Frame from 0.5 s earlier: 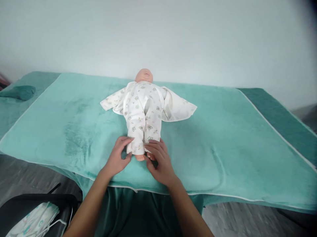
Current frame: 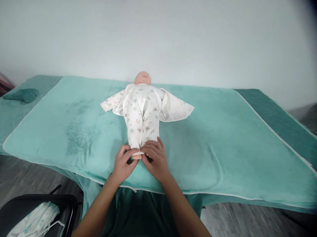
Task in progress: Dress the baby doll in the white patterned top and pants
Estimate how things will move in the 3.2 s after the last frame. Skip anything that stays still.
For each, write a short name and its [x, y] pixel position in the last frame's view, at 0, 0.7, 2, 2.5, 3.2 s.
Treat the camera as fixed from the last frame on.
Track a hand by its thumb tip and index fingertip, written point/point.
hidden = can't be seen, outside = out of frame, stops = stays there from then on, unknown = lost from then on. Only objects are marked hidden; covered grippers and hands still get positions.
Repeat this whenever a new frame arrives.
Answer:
white patterned baby pants: [142, 117] [142, 121] [144, 123] [146, 125] [142, 124]
left hand: [137, 155]/[139, 150] [133, 159]/[130, 155] [143, 159]/[147, 158] [143, 98]/[141, 92] [125, 95]/[124, 91]
right hand: [143, 151]/[141, 153] [141, 167]/[135, 166] [160, 164]/[159, 167] [150, 93]/[150, 89] [167, 97]/[170, 92]

